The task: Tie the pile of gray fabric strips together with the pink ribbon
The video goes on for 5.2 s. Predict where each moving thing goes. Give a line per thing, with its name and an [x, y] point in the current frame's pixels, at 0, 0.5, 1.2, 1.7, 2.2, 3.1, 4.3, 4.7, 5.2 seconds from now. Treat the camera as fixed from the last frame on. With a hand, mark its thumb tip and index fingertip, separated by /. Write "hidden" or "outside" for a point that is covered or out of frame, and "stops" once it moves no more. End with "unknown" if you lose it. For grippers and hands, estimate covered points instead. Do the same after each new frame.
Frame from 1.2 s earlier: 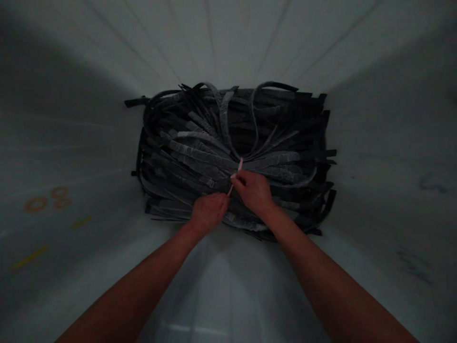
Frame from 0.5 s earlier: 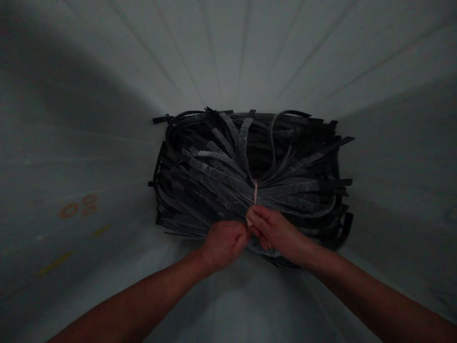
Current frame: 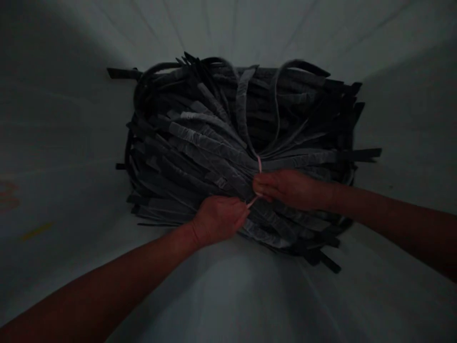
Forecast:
pink ribbon: [258, 186] [259, 167] [258, 172] [260, 166] [258, 177] [257, 175] [255, 180] [242, 200] [244, 194]
left hand: [247, 214]/[239, 222] [261, 212]/[263, 216] [256, 216]/[245, 230] [250, 198]/[255, 205] [255, 200]/[253, 201] [250, 199]/[248, 203] [245, 200]/[242, 205] [236, 196]/[240, 200] [238, 191]/[240, 195]
right hand: [255, 193]/[267, 202] [253, 182]/[264, 193] [251, 197]/[265, 206] [252, 179]/[260, 190] [262, 181]/[261, 195] [257, 194]/[243, 188] [253, 198]/[250, 195] [246, 192]/[246, 194] [249, 190]/[246, 189]

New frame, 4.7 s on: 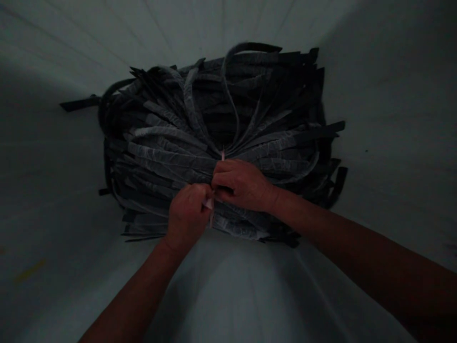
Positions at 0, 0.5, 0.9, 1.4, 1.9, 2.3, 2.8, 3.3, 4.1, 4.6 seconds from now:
right hand: [217, 188]/[217, 190] [218, 186]/[216, 186] [213, 185]/[214, 189] [212, 186]/[215, 186] [215, 187]/[214, 188] [210, 181]/[215, 186] [208, 184]/[213, 185] [211, 184]/[218, 186] [212, 188]/[215, 183] [214, 183]/[215, 188]

